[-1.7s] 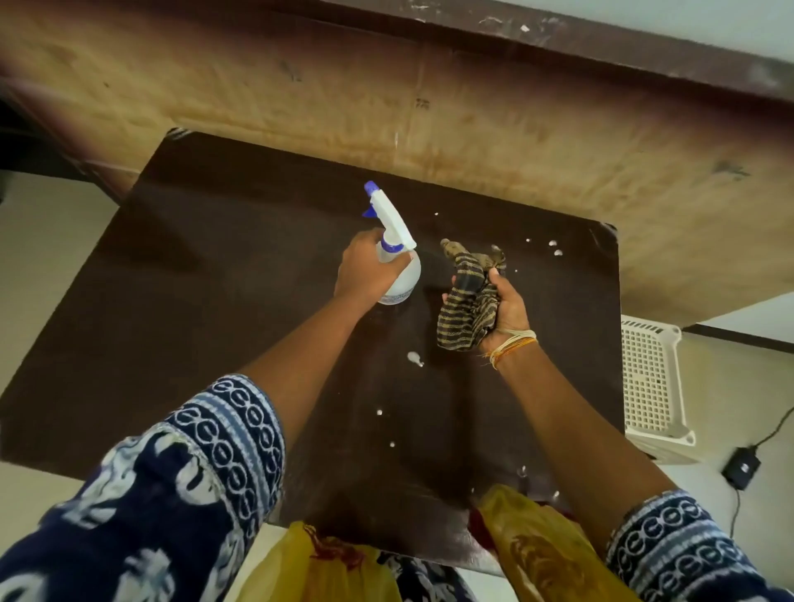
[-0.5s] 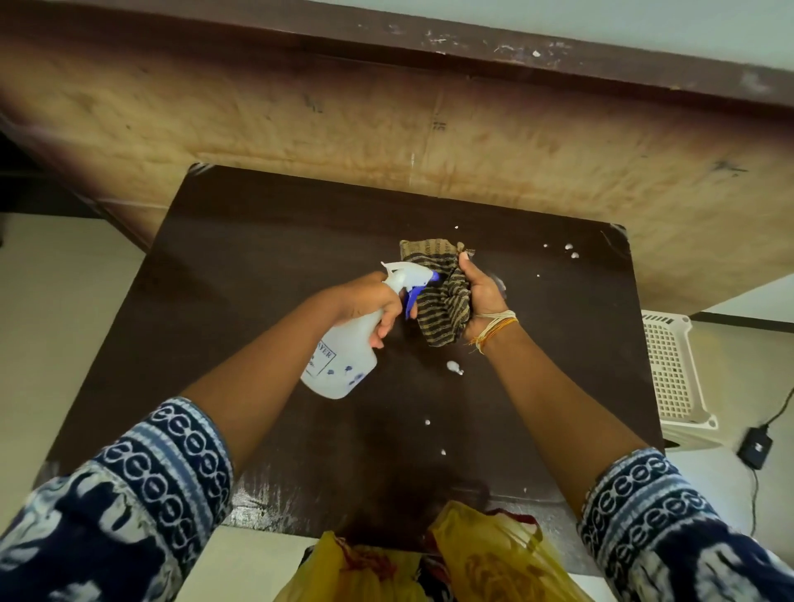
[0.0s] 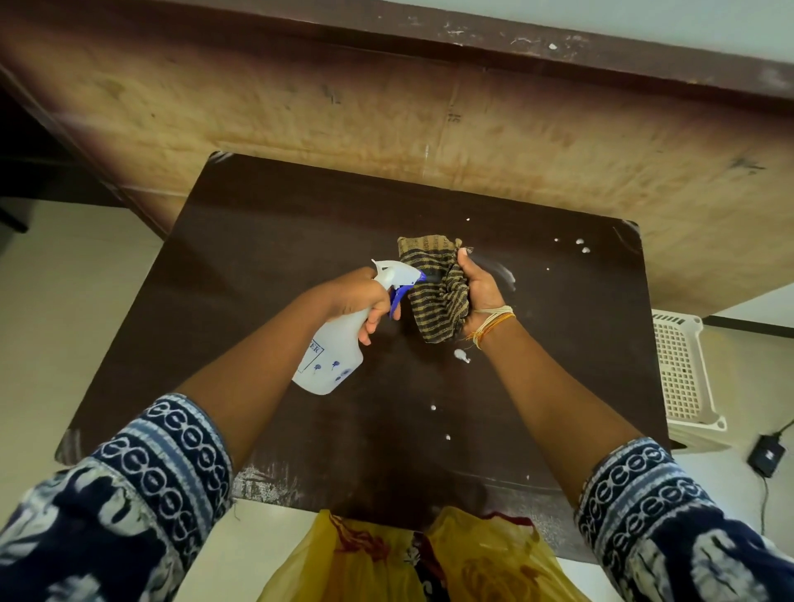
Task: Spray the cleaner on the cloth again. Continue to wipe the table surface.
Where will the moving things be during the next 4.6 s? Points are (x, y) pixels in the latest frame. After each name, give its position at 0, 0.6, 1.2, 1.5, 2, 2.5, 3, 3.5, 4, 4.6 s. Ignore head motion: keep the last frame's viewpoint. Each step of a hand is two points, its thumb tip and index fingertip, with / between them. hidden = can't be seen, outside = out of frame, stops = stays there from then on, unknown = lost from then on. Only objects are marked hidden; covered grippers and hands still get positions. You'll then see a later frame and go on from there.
white spray bottle with blue nozzle: (346, 331) (338, 329) (307, 270) (300, 265) stops
brown striped cloth: (435, 289) (425, 291) (469, 257) (436, 273) (493, 237) (454, 262) (378, 207) (438, 227) (414, 279) (397, 327)
left hand: (367, 323)/(384, 318) (355, 318)/(375, 306) (321, 252)/(309, 225) (316, 290)/(281, 291) (383, 322)/(369, 304) (380, 323)/(369, 308) (379, 324)/(368, 308) (380, 323)/(369, 308) (380, 323)/(372, 311) (346, 397)/(338, 375)
right hand: (454, 253)/(423, 264) (445, 254)/(415, 265) (463, 229)/(473, 235) (415, 284)/(414, 262) (474, 238)/(476, 220) (449, 280)/(434, 265) (366, 221)/(352, 208) (432, 233)/(417, 221) (416, 293)/(395, 282) (396, 351)/(375, 335)

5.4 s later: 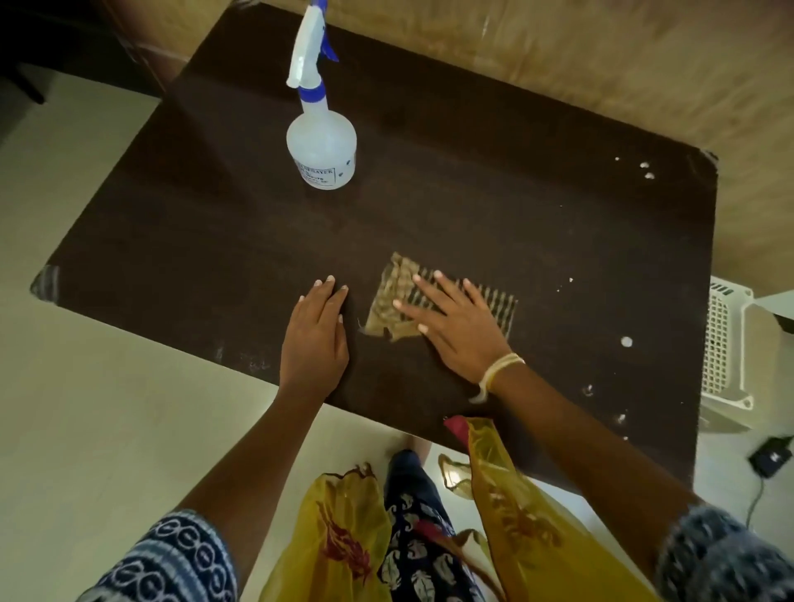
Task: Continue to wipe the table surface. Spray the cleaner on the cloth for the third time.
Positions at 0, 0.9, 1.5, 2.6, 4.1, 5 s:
brown striped cloth: (437, 302) (468, 357) (381, 356) (522, 378) (468, 299) (422, 153)
left hand: (336, 316)/(337, 290) (316, 345)/(319, 316) (297, 381)/(301, 345) (350, 388)/(357, 366) (388, 286)/(401, 285) (345, 68)/(328, 30)
right hand: (435, 324)/(411, 299) (453, 366)/(444, 334) (366, 381)/(344, 355) (498, 368)/(505, 340) (487, 274)/(475, 255) (426, 114)/(415, 118)

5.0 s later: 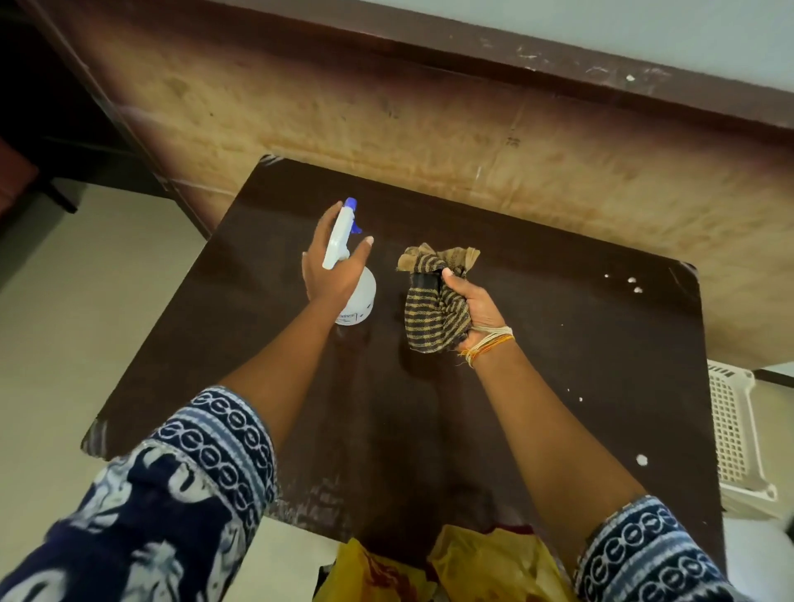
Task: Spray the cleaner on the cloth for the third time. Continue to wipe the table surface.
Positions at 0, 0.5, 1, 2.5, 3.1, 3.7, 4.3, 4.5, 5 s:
white spray bottle with blue nozzle: (351, 278) (366, 331) (361, 341) (411, 318) (404, 316) stops
brown striped cloth: (435, 299) (446, 310) (491, 329) (524, 353) (585, 378) (592, 323) (541, 286) (557, 273) (627, 275)
left hand: (367, 242)/(352, 215) (394, 299)/(394, 279) (428, 339)/(424, 316) (434, 321)/(402, 290) (462, 398)/(430, 380) (531, 380)/(523, 353) (528, 338)/(520, 317) stops
right hand: (438, 273)/(427, 266) (448, 278)/(435, 276) (511, 302)/(481, 301) (541, 330)/(530, 322) (571, 383)/(588, 355) (580, 341)/(573, 319) (531, 306)/(521, 286) (552, 288)/(539, 268) (595, 268)/(602, 249)

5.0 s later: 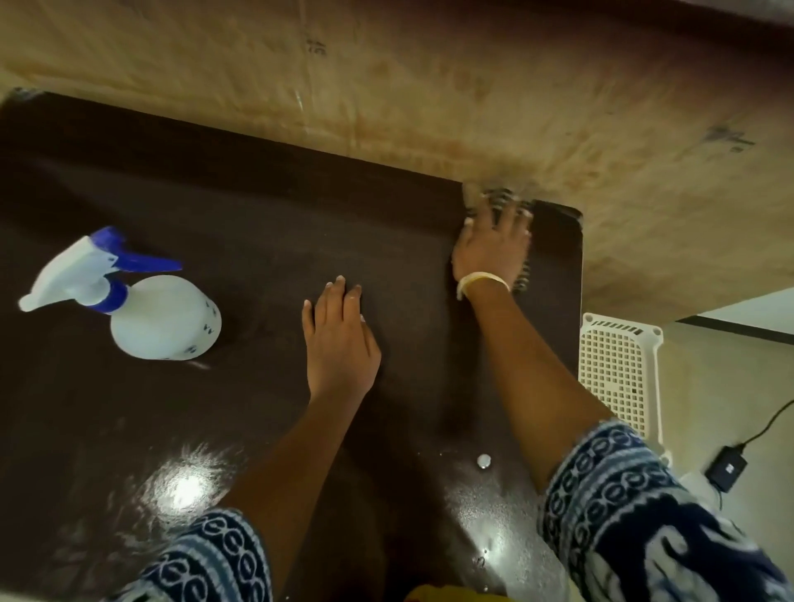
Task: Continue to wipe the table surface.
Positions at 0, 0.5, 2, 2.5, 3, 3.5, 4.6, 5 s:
brown striped cloth: (498, 228) (368, 193) (355, 397) (503, 424) (503, 492) (289, 563) (410, 573) (531, 524)
left hand: (357, 319)/(352, 290) (358, 321)/(354, 293) (311, 437)/(314, 411) (316, 481)/(313, 433) (268, 562)/(275, 506) outside/(219, 564) outside outside
right hand: (457, 222)/(470, 197) (359, 212)/(350, 186) (357, 444)/(345, 405) (469, 446)/(484, 405) (485, 523)/(499, 475) outside/(260, 558) (381, 601)/(412, 554) (491, 536)/(526, 502)

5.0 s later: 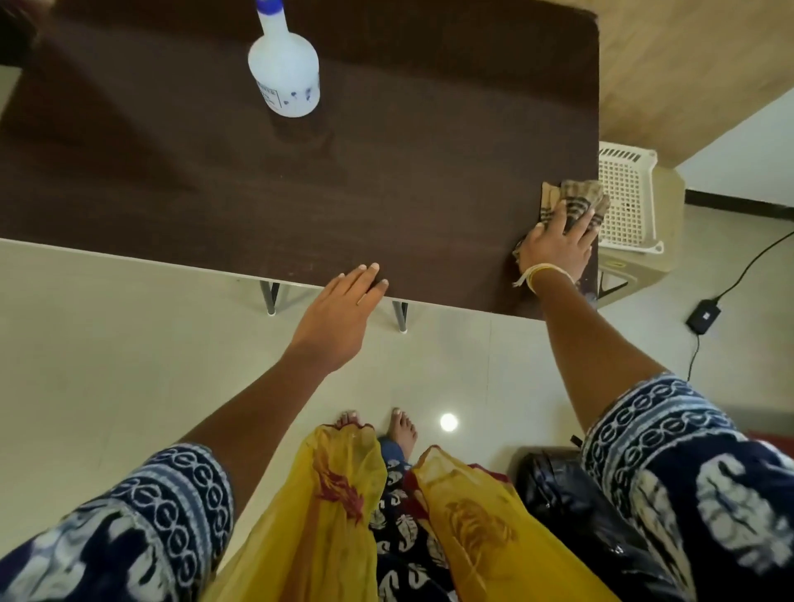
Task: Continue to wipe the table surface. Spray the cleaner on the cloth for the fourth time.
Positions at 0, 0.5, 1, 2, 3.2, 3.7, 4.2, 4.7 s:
brown striped cloth: (569, 217) (448, 230) (254, 224) (221, 166) (52, 247) (152, 148) (151, 67) (177, 12)
left hand: (359, 310)/(380, 274) (312, 296)/(312, 259) (123, 291)/(107, 243) (68, 294)/(74, 237) (20, 197)/(66, 211) (96, 124)/(104, 123) (145, 17)/(177, 40) outside/(185, 3)
right hand: (540, 230)/(563, 212) (421, 254)/(431, 224) (224, 252)/(233, 220) (203, 186)/(206, 164) (46, 224)/(4, 218) (182, 132)/(175, 111) (177, 41)/(143, 30) outside

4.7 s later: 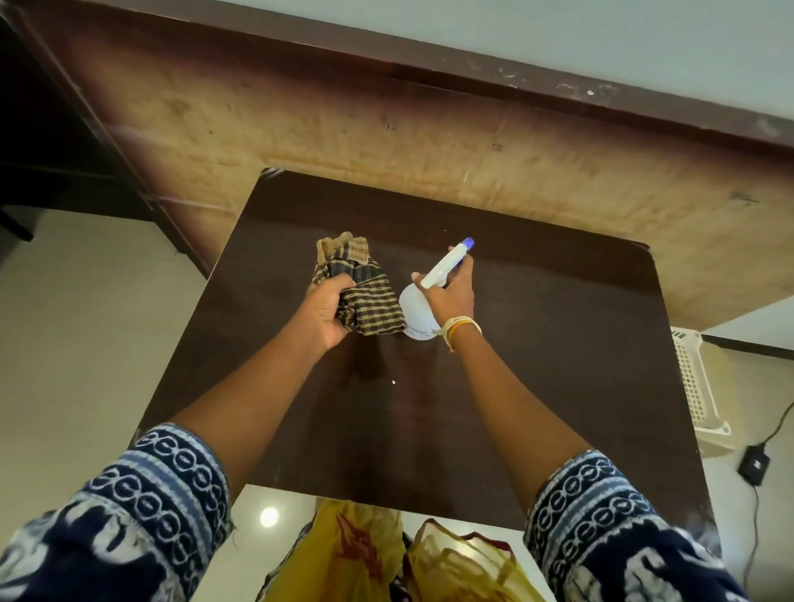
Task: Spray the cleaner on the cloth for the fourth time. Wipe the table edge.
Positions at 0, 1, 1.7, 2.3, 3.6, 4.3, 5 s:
white spray bottle with blue nozzle: (429, 298) (429, 337) (442, 290) (454, 295) stops
brown striped cloth: (357, 288) (336, 279) (346, 296) (396, 334) (239, 512) (159, 489) (201, 395)
left hand: (359, 286)/(359, 276) (323, 248)/(346, 261) (335, 268)/(357, 279) (361, 301)/(410, 322) (183, 493)/(192, 485) (137, 472)/(146, 446) (119, 445)/(147, 433)
right hand: (412, 279)/(455, 252) (383, 266)/(377, 269) (430, 255)/(438, 251) (394, 318)/(402, 309) (245, 483)/(250, 475) (186, 472)/(195, 455) (184, 421)/(192, 388)

